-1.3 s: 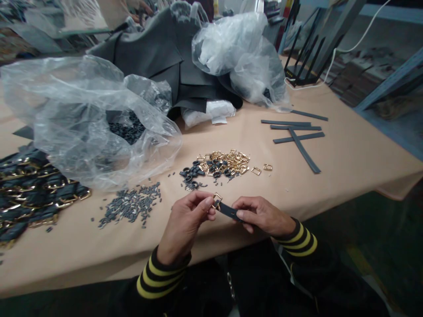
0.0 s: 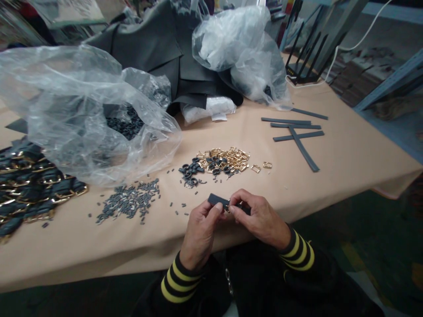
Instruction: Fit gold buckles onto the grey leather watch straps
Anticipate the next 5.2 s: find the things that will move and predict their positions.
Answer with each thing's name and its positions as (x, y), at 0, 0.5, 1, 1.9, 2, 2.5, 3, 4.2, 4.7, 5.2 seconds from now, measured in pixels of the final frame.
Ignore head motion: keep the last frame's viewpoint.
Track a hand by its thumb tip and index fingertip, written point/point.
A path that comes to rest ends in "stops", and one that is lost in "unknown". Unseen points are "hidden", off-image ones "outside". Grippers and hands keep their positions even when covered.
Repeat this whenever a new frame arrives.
grey leather watch strap: (230, 205) (229, 206) (228, 205) (233, 214) (233, 213) (229, 205) (223, 197) (229, 194) (227, 188) (229, 205)
gold buckle: (228, 209) (230, 208) (228, 205) (215, 209) (214, 207) (211, 206) (202, 203) (206, 207) (205, 210) (204, 213)
grey keeper loop: hidden hidden hidden hidden hidden hidden hidden (220, 202) (218, 206) (231, 205)
left hand: (223, 205)/(227, 208) (229, 204)/(228, 204) (226, 205)/(226, 202) (226, 212)/(220, 214) (224, 209)/(217, 212) (223, 207)/(223, 209) (215, 199)/(215, 205) (216, 204)/(219, 212) (212, 204)/(217, 207) (218, 211)/(218, 216)
right hand: (233, 209)/(231, 210) (232, 209)/(231, 205) (228, 208)/(232, 202) (234, 217)/(235, 216) (234, 218)/(236, 216) (228, 208)/(230, 208) (214, 169)/(217, 174) (221, 208)/(223, 202) (213, 210)/(213, 207) (235, 203)/(233, 198)

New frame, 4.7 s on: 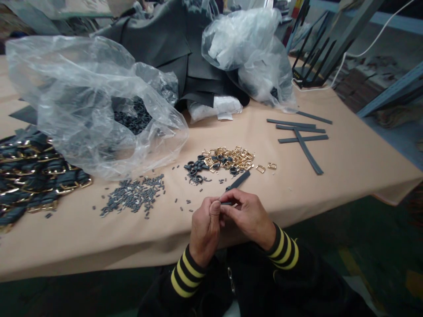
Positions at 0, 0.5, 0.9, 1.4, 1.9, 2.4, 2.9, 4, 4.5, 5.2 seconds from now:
grey leather watch strap: (233, 186) (235, 202) (237, 214) (236, 216) (237, 212) (237, 214) (236, 216) (236, 222) (238, 227) (241, 222)
gold buckle: (211, 207) (210, 209) (216, 215) (218, 214) (216, 212) (217, 216) hidden hidden (220, 231) (225, 222)
grey keeper loop: (225, 203) (237, 202) (235, 214) (234, 216) (234, 212) (235, 215) (234, 216) (235, 222) (236, 229) hidden
left hand: (219, 201)/(223, 204) (225, 208)/(224, 213) (231, 213)/(229, 220) (229, 214)/(227, 219) (230, 213)/(227, 218) (232, 217)/(231, 223) (232, 218)/(230, 220) (232, 224)/(233, 223) (237, 235)/(238, 228) (234, 224)/(234, 220)
right hand: (219, 206)/(220, 204) (242, 201)/(239, 196) (242, 219)/(245, 229) (237, 217)/(246, 228) (239, 218)/(243, 223) (237, 219)/(246, 224) (237, 221)/(243, 227) (239, 226)/(245, 231) (241, 233)/(250, 236) (238, 233)/(242, 233)

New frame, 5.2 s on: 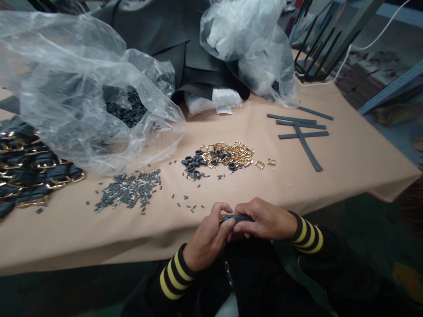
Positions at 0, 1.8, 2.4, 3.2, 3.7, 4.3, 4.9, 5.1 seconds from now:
grey leather watch strap: (239, 218) hidden hidden hidden hidden hidden outside outside
grey leather watch strap: (307, 148) (263, 164) (256, 185) (247, 209) (247, 195) (232, 215) (226, 211) (226, 210)
left hand: (232, 220)/(232, 216) (204, 198)/(203, 187) (231, 207)/(234, 203) (234, 206)/(239, 209) (228, 209)/(226, 212) (218, 201)/(219, 215) (222, 203)/(224, 203) (226, 209)/(230, 206)
right hand: (235, 229)/(240, 229) (263, 168)/(265, 175) (251, 191)/(250, 202) (245, 187)/(245, 185) (261, 194)/(263, 201) (230, 217)/(229, 220) (226, 214)/(227, 215) (225, 211)/(227, 214)

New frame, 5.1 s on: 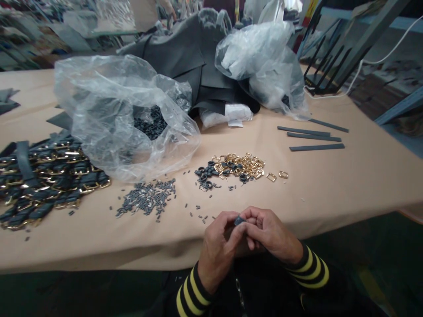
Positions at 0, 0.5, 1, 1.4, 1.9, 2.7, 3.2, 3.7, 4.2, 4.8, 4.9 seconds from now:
grey leather watch strap: (241, 222) (247, 213) (248, 213) (242, 209) (244, 211) (248, 209) (305, 195) (310, 195) (314, 194) (278, 205) (276, 208)
gold buckle: (284, 174) (284, 174) (284, 174) (284, 174) (284, 174) (284, 174) (284, 174) (284, 174) (274, 187) (259, 208) (255, 213)
grey keeper loop: hidden hidden (209, 184) (232, 200) (242, 209) hidden hidden hidden hidden hidden hidden
left hand: (239, 221)/(242, 218) (210, 190)/(212, 188) (214, 188)/(214, 186) (232, 204)/(229, 200) (237, 215)/(241, 204) (242, 204)/(242, 214) (271, 179)/(275, 177) (281, 174)/(278, 176) (290, 173)/(287, 177) (267, 202)/(260, 205) (266, 208)/(258, 214)
right hand: (238, 224)/(239, 226) (243, 216)/(244, 215) (243, 212)/(243, 216) (242, 210)/(243, 220) (244, 212)/(247, 226) (243, 208)/(244, 215) (302, 179)/(298, 186) (308, 178)/(303, 184) (305, 179)/(303, 183) (266, 204)/(265, 207) (263, 208)/(265, 215)

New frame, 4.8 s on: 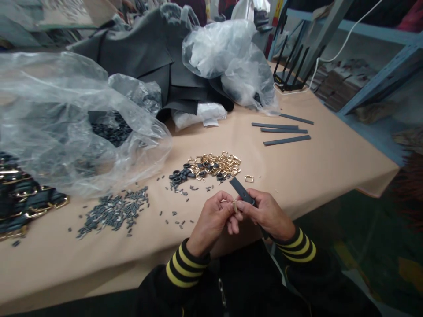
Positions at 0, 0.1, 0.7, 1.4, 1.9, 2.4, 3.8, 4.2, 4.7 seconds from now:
grey leather watch strap: (250, 202) (248, 205) (243, 216) (242, 226) (239, 216) (235, 214) (223, 222) stops
gold buckle: (235, 207) (230, 212) (231, 228) (230, 238) (225, 219) (220, 218) (223, 222) (218, 221) (219, 221)
left hand: (239, 200)/(233, 204) (236, 207)/(232, 213) (233, 226)/(234, 231) (233, 234)/(229, 231) (222, 220)/(224, 225) (220, 220)/(222, 221) (220, 220)/(219, 222) (211, 218)/(216, 221) (208, 217)/(212, 219)
right hand: (238, 203)/(239, 205) (234, 207)/(238, 213) (232, 222)/(233, 229) (231, 231)/(238, 242) (227, 223)/(233, 228) (225, 221)/(229, 226) (219, 224)/(225, 227) (221, 224)/(218, 222) (223, 223)/(221, 224)

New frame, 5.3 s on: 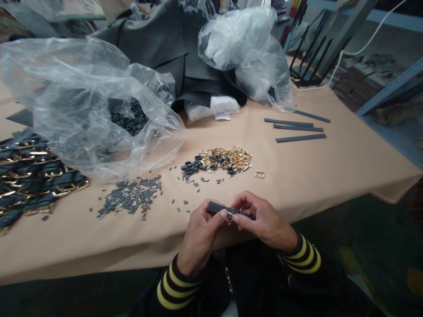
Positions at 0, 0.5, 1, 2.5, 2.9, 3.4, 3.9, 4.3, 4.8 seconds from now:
grey leather watch strap: (233, 213) (235, 215) (236, 217) (231, 192) (222, 193) (225, 194) (227, 195) (228, 195) (228, 190)
gold buckle: (230, 215) (231, 213) (215, 215) hidden hidden (203, 206) (206, 210) (208, 210) (211, 211)
grey keeper loop: hidden hidden hidden hidden (227, 168) (219, 201) (225, 201) stops
left hand: (228, 210)/(225, 211) (224, 218)/(234, 216) (226, 218)/(220, 221) (216, 197)/(215, 205) (213, 196)/(212, 203) (214, 202)/(216, 209) (218, 204)/(216, 211) (221, 207)/(220, 212) (221, 208)/(221, 212)
right hand: (232, 217)/(233, 210) (233, 218)/(238, 214) (238, 224)/(237, 220) (239, 163)/(237, 161) (227, 173)/(226, 170) (223, 204)/(223, 199) (225, 206)/(229, 202) (227, 207)/(228, 203) (225, 207)/(222, 204)

